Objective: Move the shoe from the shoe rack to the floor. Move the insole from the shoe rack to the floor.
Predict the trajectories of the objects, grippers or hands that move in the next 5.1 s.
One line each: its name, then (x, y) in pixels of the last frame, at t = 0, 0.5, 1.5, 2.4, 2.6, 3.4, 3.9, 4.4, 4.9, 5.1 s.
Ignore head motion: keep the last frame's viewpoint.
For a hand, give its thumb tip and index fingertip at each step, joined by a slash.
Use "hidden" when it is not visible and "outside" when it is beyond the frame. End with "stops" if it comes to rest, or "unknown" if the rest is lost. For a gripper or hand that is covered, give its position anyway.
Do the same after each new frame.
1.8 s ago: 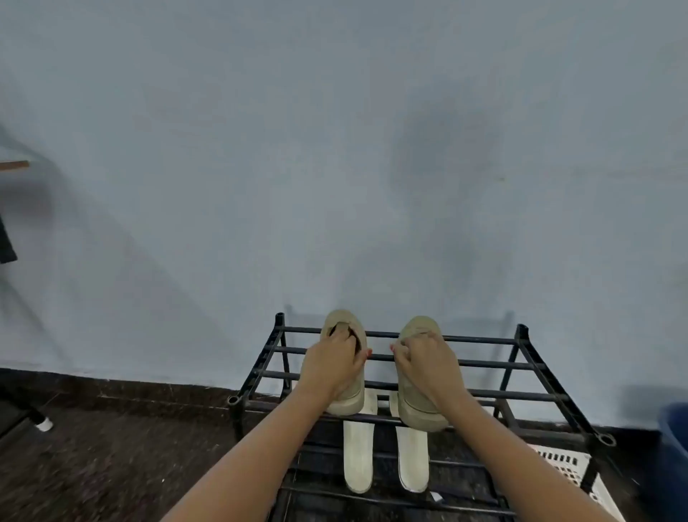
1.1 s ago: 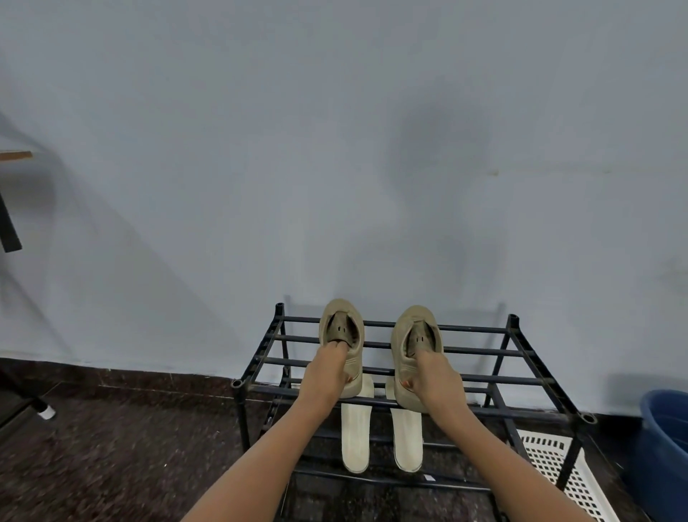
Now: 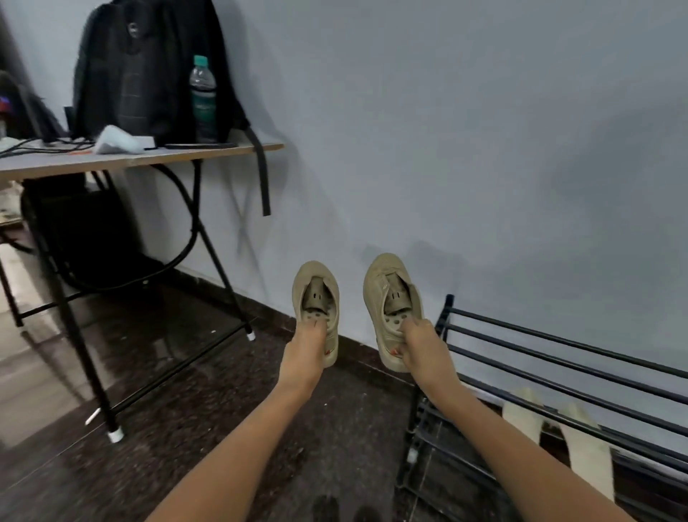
beige rubber shoe (left foot): (316, 310) (238, 430) outside outside stops
beige rubber shoe (right foot): (392, 310) (304, 411) (297, 484) (306, 491) stops
cream insole (left foot): (523, 418) (523, 418) (523, 418) (523, 418) (523, 418) (523, 418) (521, 433) (527, 438) (527, 436) (520, 446)
cream insole (right foot): (589, 452) (589, 452) (589, 452) (589, 452) (589, 452) (589, 452) (584, 458) (584, 471) (592, 483) (589, 491)
left hand: (315, 340)/(321, 332) (245, 464)/(245, 454) outside (318, 409)/(307, 393) (348, 418)/(336, 399) (519, 454)/(508, 419) (516, 433)/(500, 421) (530, 462)/(496, 436) (531, 461)/(520, 443) (523, 473)/(505, 442)
right hand: (406, 341)/(402, 336) (311, 439)/(313, 427) (311, 511)/(304, 503) (341, 419)/(343, 401) (364, 427)/(359, 395) (608, 491)/(608, 473) (594, 462)/(613, 472) (595, 485)/(594, 488) (603, 500)/(605, 494) (602, 514)/(602, 504)

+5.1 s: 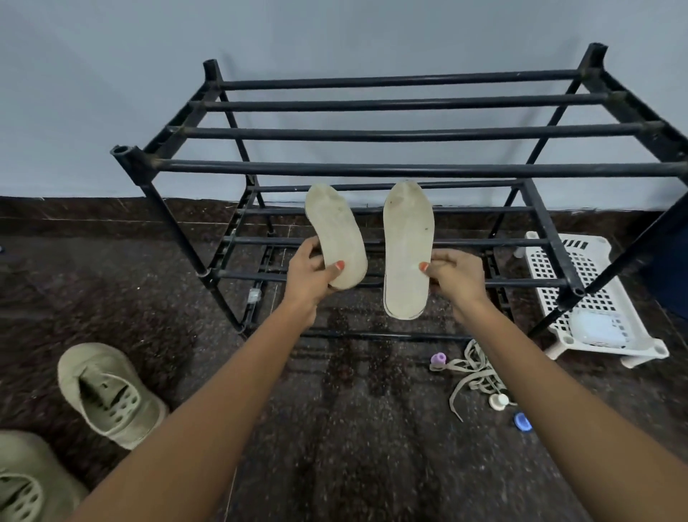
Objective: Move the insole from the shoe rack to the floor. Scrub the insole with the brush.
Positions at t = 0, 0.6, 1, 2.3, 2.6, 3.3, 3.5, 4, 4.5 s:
cream insole (left foot): (338, 236) (283, 415) (314, 411) (315, 384) stops
cream insole (right foot): (407, 250) (368, 392) (373, 417) (378, 427) stops
small white cleaning wipe: (598, 328) (598, 328) (598, 328) (598, 328) (598, 328) (598, 328) (598, 328) (587, 320) (580, 317)
left hand: (340, 262)/(322, 239) (293, 468)/(266, 417) (305, 454)/(293, 417) (305, 372)/(307, 371) (316, 355)/(320, 359) (433, 346)/(434, 349) (507, 346)/(505, 351) (591, 349)/(594, 326) (572, 353)/(571, 332)
right hand: (420, 265)/(419, 256) (387, 409)/(384, 398) (389, 430)/(386, 423) (411, 405)/(408, 408) (444, 395)/(437, 403) (564, 382)/(549, 376) (609, 352)/(599, 354) (604, 326)/(594, 326) (592, 329)/(584, 332)

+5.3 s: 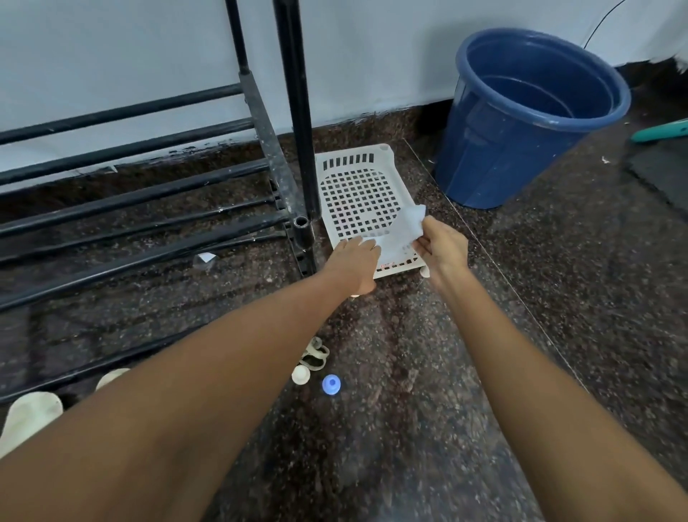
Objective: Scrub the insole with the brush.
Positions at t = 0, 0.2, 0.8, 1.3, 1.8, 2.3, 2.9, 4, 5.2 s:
cream insole (left foot): (29, 420) (29, 420) (29, 420) (29, 420) (29, 420) (29, 420) (46, 506) hidden outside
small white cleaning wipe: (400, 234) (404, 238) (243, 310) outside outside (29, 451) (53, 445) hidden hidden
left hand: (370, 276)/(376, 242) (381, 270)/(384, 219) (248, 285)/(251, 311) outside outside outside outside/(3, 469) unknown
right hand: (417, 225)/(415, 225) (415, 238)/(413, 238) (252, 307)/(230, 319) outside outside (17, 451)/(30, 440) (39, 442)/(53, 436) unknown

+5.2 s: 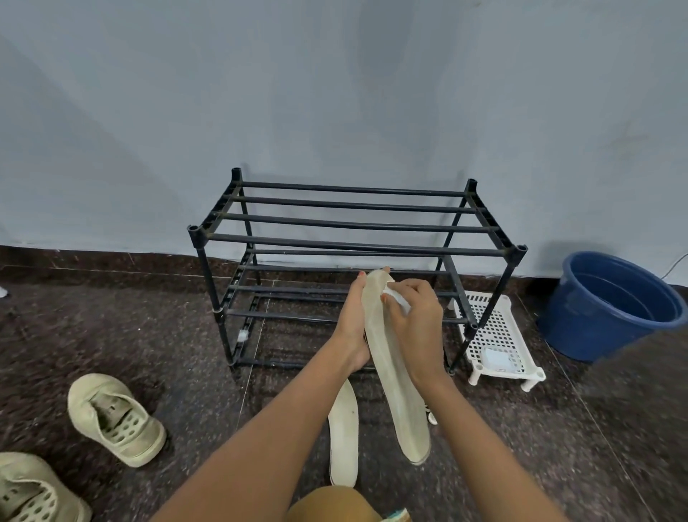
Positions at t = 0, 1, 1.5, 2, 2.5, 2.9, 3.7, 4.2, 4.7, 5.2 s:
small white cleaning wipe: (397, 298) (398, 282) (396, 280) (393, 276) (387, 270) (384, 274) (371, 299) (368, 302) (369, 300) (372, 292)
left hand: (366, 274)/(399, 274) (356, 266)/(393, 272) (356, 266)/(393, 274) (360, 266)/(395, 276) (359, 265)/(396, 278) (360, 265)/(397, 277) (350, 265)/(384, 268) stops
right hand: (387, 295)/(387, 282) (386, 280)/(382, 276) (379, 275)/(379, 274) (379, 271)/(374, 264) (379, 266)/(375, 258) (374, 269)/(369, 263) (359, 296)/(349, 288) (354, 299)/(343, 292) (356, 296)/(347, 288) (358, 288)/(348, 280)

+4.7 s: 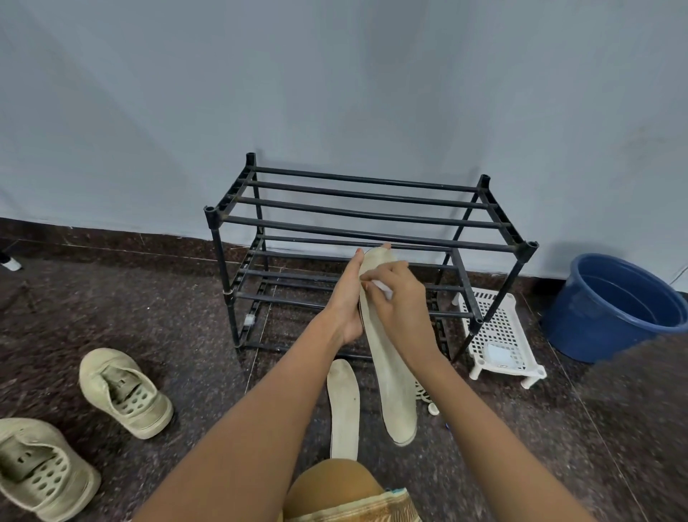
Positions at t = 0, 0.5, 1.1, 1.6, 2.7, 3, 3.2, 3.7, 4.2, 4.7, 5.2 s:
cream insole (left foot): (389, 350) (390, 350) (390, 344) (391, 339) (390, 334) (384, 329) (383, 331) stops
small white cleaning wipe: (381, 286) (384, 279) (396, 276) (397, 281) (414, 275) (417, 273) (400, 288) (409, 269) (413, 265) (414, 270) (404, 294)
left hand: (360, 252)/(392, 251) (363, 252)/(397, 254) (365, 248)/(395, 248) (360, 247)/(395, 247) (360, 241)/(404, 262) (387, 255)/(410, 273) (365, 247)/(405, 263) (371, 246)/(407, 268) stops
right hand: (369, 282)/(359, 274) (371, 274)/(361, 266) (384, 270)/(378, 265) (387, 274)/(382, 268) (404, 265)/(399, 259) (404, 261)/(402, 257) (391, 282)/(385, 271) (398, 261)/(398, 253) (403, 257)/(401, 250) (406, 263)/(401, 257) (392, 286)/(388, 278)

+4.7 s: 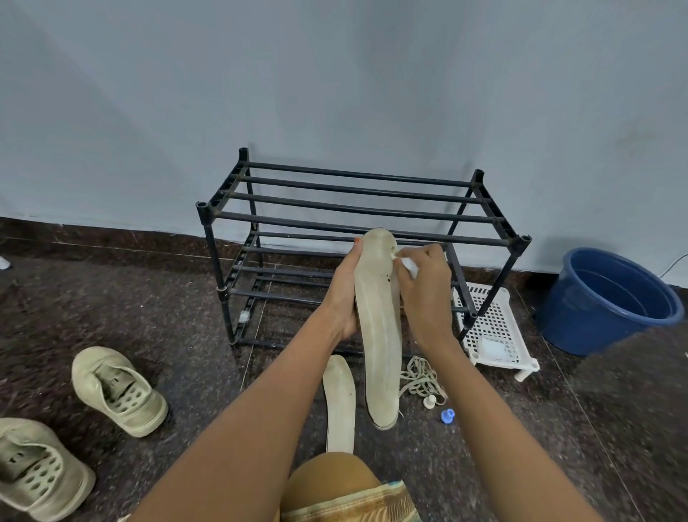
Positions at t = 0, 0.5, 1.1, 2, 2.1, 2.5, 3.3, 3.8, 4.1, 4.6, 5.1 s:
small white cleaning wipe: (409, 265) (398, 288) (391, 287) (384, 271) (382, 268) (375, 288) (381, 255) (378, 277) (394, 253) (388, 275) (376, 290)
left hand: (362, 240)/(400, 263) (360, 241)/(401, 264) (353, 240)/(398, 260) (354, 236)/(411, 259) (354, 234)/(411, 257) (345, 236)/(400, 255) (358, 236)/(401, 256) (351, 239)/(400, 257) (360, 242)/(401, 260) (352, 239)/(400, 255) (343, 238)/(398, 246)
right hand: (400, 258)/(395, 251) (386, 281)/(383, 272) (379, 282)/(374, 274) (368, 267)/(361, 260) (367, 263)/(361, 256) (358, 283)/(351, 276) (371, 248)/(364, 240) (365, 269)/(358, 261) (385, 245)/(379, 235) (372, 269)/(368, 262) (359, 283)/(352, 277)

